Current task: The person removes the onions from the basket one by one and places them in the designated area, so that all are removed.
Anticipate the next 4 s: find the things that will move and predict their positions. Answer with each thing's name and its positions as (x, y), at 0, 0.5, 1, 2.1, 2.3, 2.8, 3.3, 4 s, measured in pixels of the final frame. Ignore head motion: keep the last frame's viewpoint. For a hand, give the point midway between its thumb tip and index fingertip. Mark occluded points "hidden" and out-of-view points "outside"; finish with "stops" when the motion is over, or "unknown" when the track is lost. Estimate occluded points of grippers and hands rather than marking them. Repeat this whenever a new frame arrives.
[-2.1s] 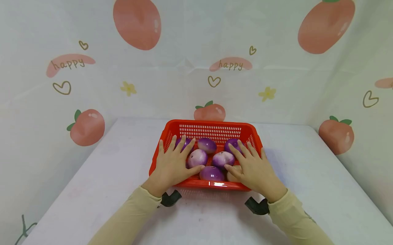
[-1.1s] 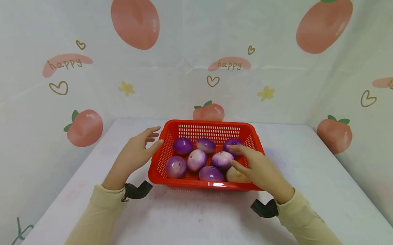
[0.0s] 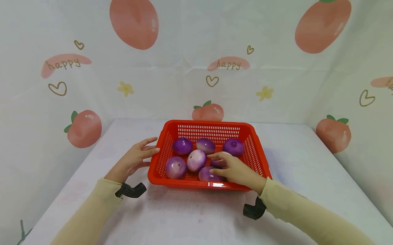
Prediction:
purple and cream onion: (211, 175) (210, 175) (209, 174) (215, 164) (222, 157) (258, 125) (280, 118) (276, 128)
right hand: (207, 166) (206, 171) (204, 174) (213, 163) (222, 155) (258, 124) (282, 115) (278, 125)

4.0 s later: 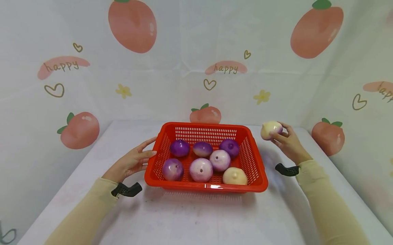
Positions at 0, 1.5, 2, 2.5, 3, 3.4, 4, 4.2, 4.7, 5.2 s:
purple and cream onion: (271, 131) (267, 139) stops
right hand: (274, 128) (270, 139) (270, 138) (269, 139) (269, 139) (268, 139) (268, 139) (268, 138) (278, 118) (250, 127)

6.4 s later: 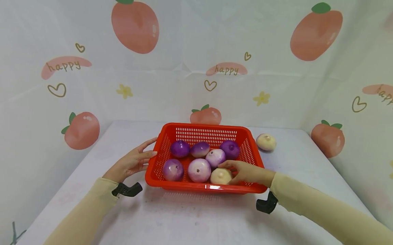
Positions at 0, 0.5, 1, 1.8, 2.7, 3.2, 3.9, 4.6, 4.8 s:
cream onion with purple base: (222, 176) (222, 175) (239, 145) (286, 124) (288, 142) (287, 143) stops
right hand: (220, 177) (220, 176) (240, 145) (289, 124) (292, 141) (291, 142) stops

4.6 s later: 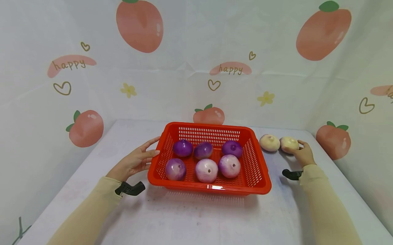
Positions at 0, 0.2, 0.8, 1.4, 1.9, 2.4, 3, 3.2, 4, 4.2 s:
purple and white onion: (230, 166) (230, 166) (230, 166) (230, 166) (230, 166) (230, 166) (230, 166) (230, 166) (226, 170) (225, 172)
right hand: (293, 144) (293, 144) (293, 143) (300, 132) (284, 114) (243, 138) (228, 152) (226, 154) (220, 169) (220, 173)

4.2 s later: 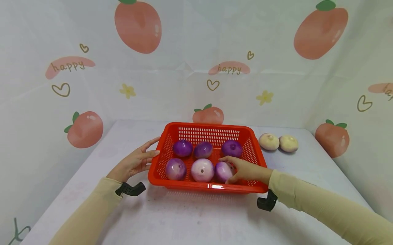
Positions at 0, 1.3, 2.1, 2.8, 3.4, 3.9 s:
purple and white onion: (225, 171) (239, 141) (287, 117) (309, 123) (315, 138) (311, 144)
right hand: (220, 173) (240, 140) (291, 117) (311, 123) (317, 138) (315, 145)

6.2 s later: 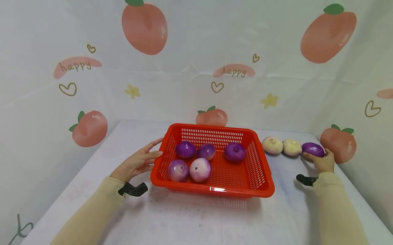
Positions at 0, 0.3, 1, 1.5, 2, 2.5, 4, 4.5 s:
pale lilac and white onion: (200, 170) (200, 170) (200, 170) (200, 170) (200, 170) (200, 171) (220, 141) (254, 130)
right hand: (319, 152) (320, 151) (300, 110) (234, 114) (201, 148) (198, 164) (215, 141) (250, 130)

